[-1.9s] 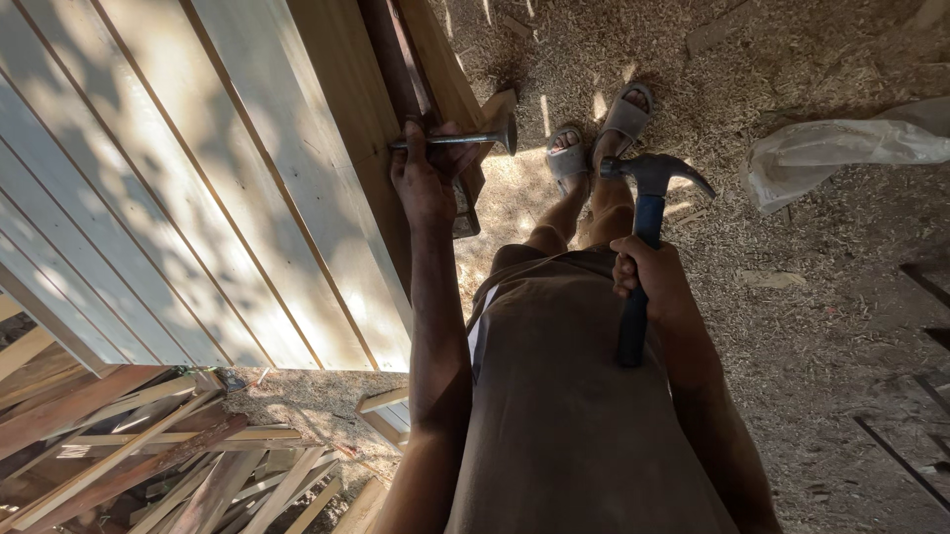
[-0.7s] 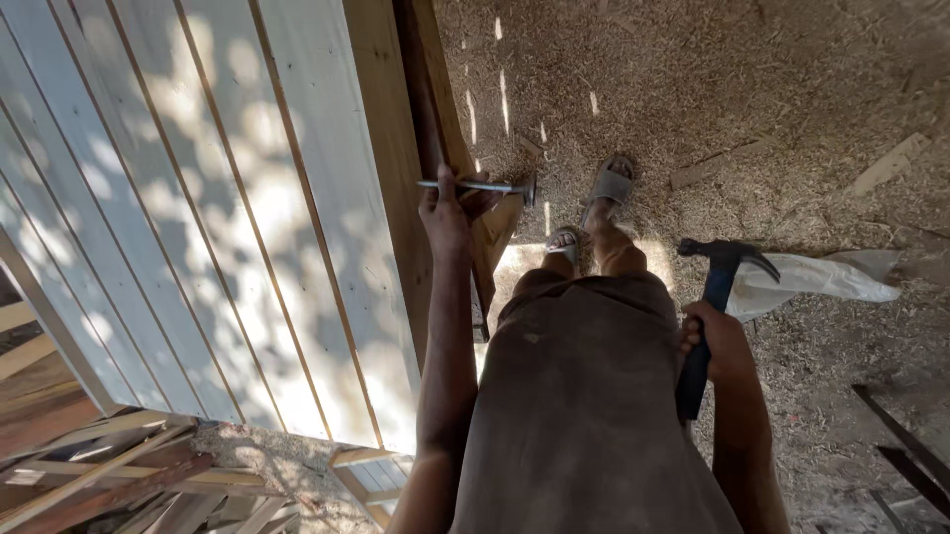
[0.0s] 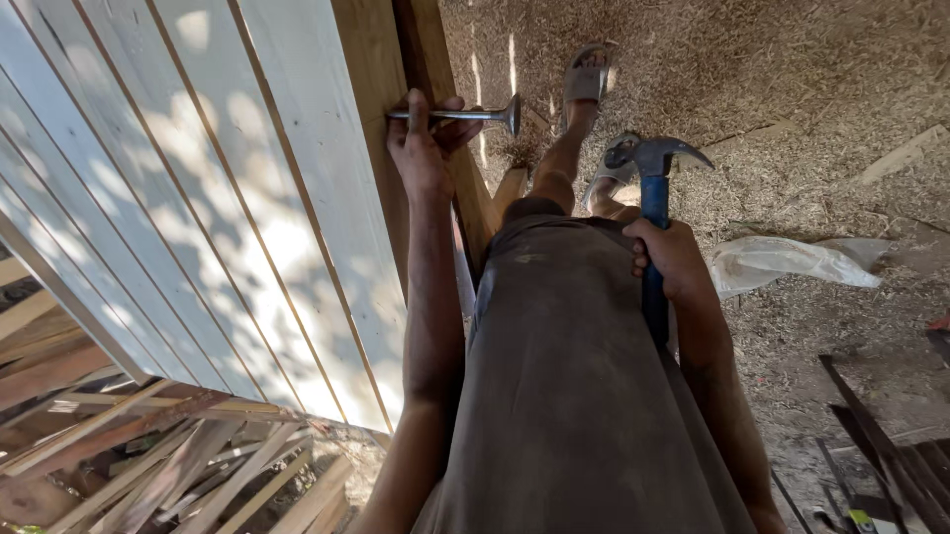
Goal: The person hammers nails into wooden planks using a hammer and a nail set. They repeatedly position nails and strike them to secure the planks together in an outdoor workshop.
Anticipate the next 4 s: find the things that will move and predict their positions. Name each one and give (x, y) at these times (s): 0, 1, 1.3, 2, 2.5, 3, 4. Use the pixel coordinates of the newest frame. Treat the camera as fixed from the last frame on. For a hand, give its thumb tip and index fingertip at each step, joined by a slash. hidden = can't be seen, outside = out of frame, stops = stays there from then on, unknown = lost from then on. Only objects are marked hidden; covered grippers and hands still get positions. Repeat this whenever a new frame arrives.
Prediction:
blue-handled claw hammer: (655, 223) (606, 212) (682, 219) (638, 229) (644, 223) (639, 225) (667, 183)
steel valve-shaped nail set: (457, 114) (449, 139) (470, 145) (458, 140) (458, 143) (456, 139) (468, 141)
left hand: (413, 112)/(425, 112) (405, 115)/(427, 120) (430, 122)/(439, 124) (418, 118)/(433, 116) (416, 120)/(423, 109) (413, 120)/(419, 108) (425, 118)/(440, 118)
right hand: (627, 239)/(634, 246) (576, 222)/(590, 228) (653, 220)/(666, 231) (614, 230)/(624, 234) (620, 226)/(632, 231) (616, 228)/(626, 233) (641, 184)/(656, 194)

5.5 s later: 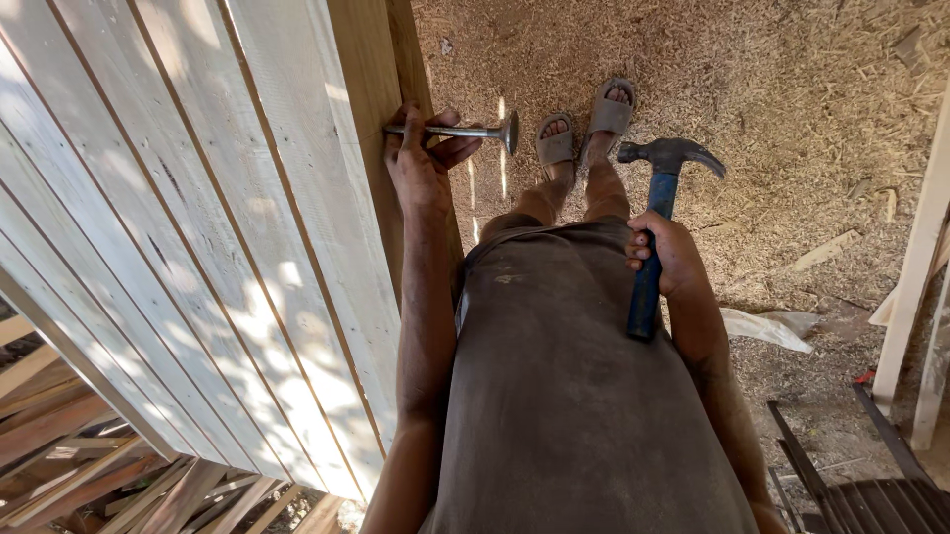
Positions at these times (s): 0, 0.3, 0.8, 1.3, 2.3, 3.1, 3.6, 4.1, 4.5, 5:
blue-handled claw hammer: (656, 223) (741, 211) (674, 239) (631, 256) (715, 241) (701, 157) outside outside outside outside
steel valve-shaped nail set: (453, 131) (448, 129) (454, 131) (462, 132) (460, 127) outside outside outside outside outside
left hand: (410, 113)/(414, 100) (404, 110)/(413, 99) (409, 114)/(419, 101) (426, 112)/(436, 100) (419, 111)/(429, 98) outside outside outside outside outside
right hand: (633, 221)/(647, 228) (712, 195)/(718, 211) (649, 237)/(661, 250) (610, 254)/(623, 264) (689, 225)/(695, 244) (682, 159)/(695, 174) outside outside outside outside

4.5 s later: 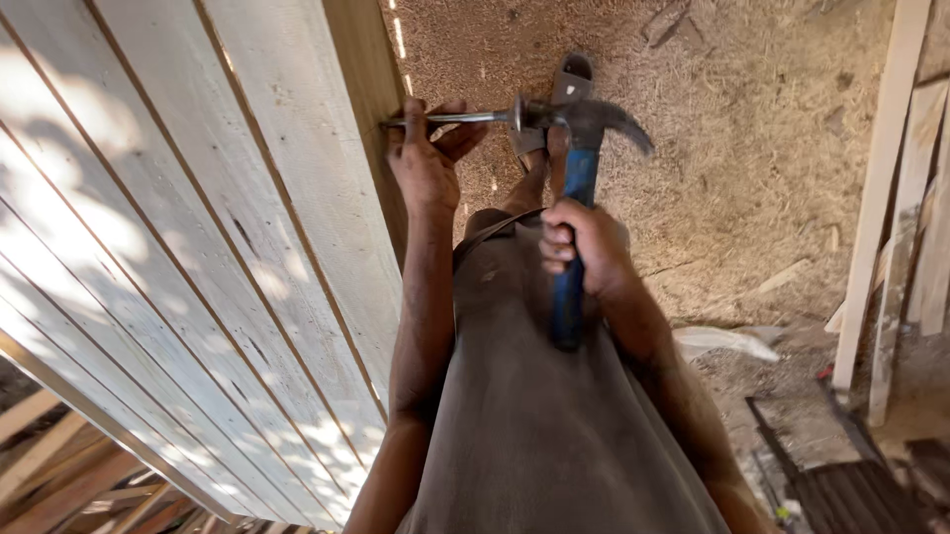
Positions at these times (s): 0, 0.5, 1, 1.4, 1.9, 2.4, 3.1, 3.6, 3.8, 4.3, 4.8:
blue-handled claw hammer: (576, 206) (670, 223) (629, 227) (749, 185) (676, 168) (666, 78) outside outside outside outside outside
steel valve-shaped nail set: (456, 117) (464, 121) (460, 119) (453, 118) (475, 101) outside outside outside outside outside outside
left hand: (409, 104)/(428, 98) (429, 102)/(435, 94) (419, 102)/(427, 91) (414, 99)/(430, 93) (433, 90)/(439, 84) outside outside outside outside outside outside
right hand: (561, 217)/(578, 227) (650, 217)/(665, 230) (607, 226)/(624, 232) (721, 161)/(724, 190) (649, 175)/(667, 183) (642, 63)/(654, 72) outside outside outside outside outside

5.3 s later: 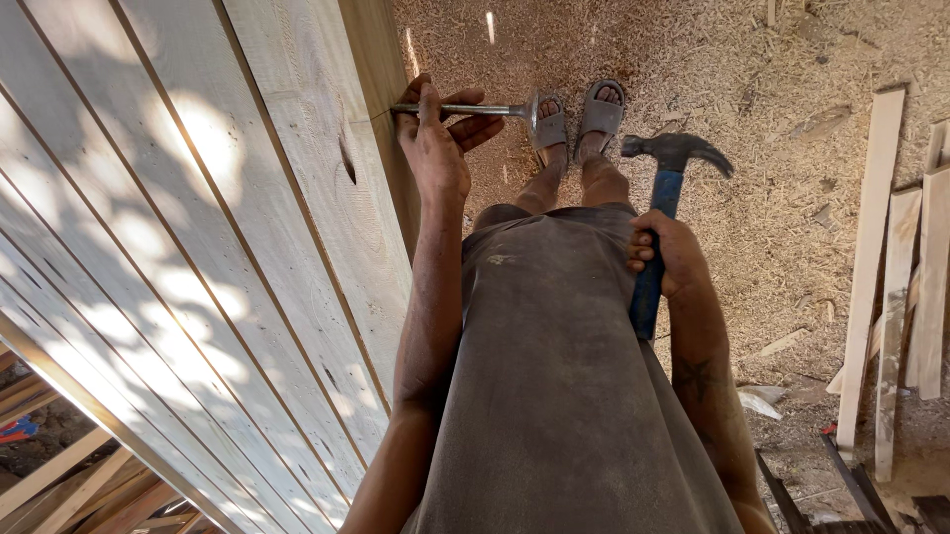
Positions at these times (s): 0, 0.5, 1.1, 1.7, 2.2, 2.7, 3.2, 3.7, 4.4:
blue-handled claw hammer: (659, 221) (604, 196) (666, 226) (678, 222) (656, 199) (678, 228) (650, 216) (727, 198) (732, 163)
steel valve-shaped nail set: (465, 108) (462, 102) (479, 122) (468, 113) (471, 102) (471, 101) (472, 104) (469, 104) (485, 56)
left hand: (426, 91)/(424, 73) (422, 84)/(423, 63) (444, 95)/(443, 84) (430, 93)/(426, 76) (428, 84)/(439, 76) (438, 79)/(438, 74) (438, 82)/(437, 74) (436, 83)/(435, 75) (429, 23)/(457, 26)
right hand: (638, 222)/(655, 231) (569, 216)/(587, 220) (643, 227)/(659, 237) (658, 216)/(673, 229) (628, 200)/(646, 212) (657, 222)/(672, 233) (631, 211)/(647, 222) (703, 183)/(714, 199) (708, 151)/(724, 165)

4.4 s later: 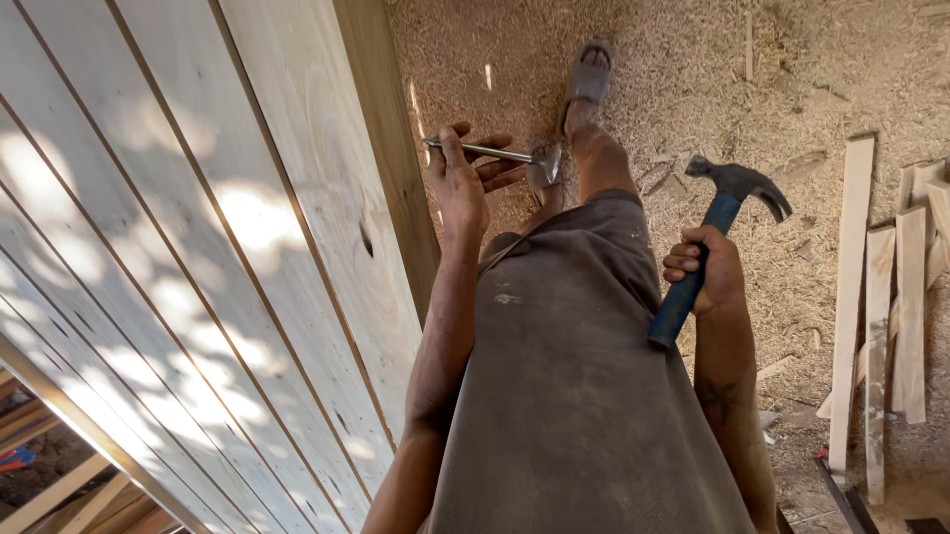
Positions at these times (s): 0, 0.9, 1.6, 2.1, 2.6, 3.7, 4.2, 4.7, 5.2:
blue-handled claw hammer: (710, 237) (692, 28) outside outside (728, 20) outside outside outside outside
steel valve-shaped nail set: (491, 151) outside outside outside outside outside outside outside outside
left hand: (443, 129)/(467, 124) outside outside outside outside outside outside outside outside
right hand: (688, 225)/(702, 238) (669, 26)/(690, 32) outside outside (700, 20)/(722, 23) outside outside outside outside

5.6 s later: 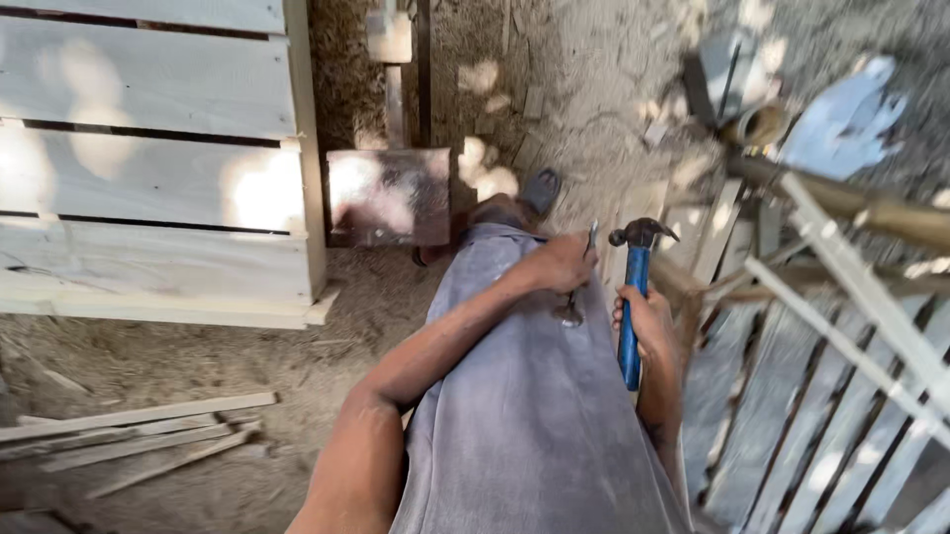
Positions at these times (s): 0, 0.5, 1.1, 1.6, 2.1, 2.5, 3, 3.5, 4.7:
blue-handled claw hammer: (634, 292) (725, 98) outside outside outside hidden outside outside outside
steel valve-shaped nail set: (580, 274) (634, 57) outside outside outside outside outside outside outside
left hand: (597, 259)/(581, 264) (642, 9)/(625, 30) outside outside outside outside outside outside outside
right hand: (620, 292)/(619, 298) (703, 94)/(703, 102) outside outside outside unknown

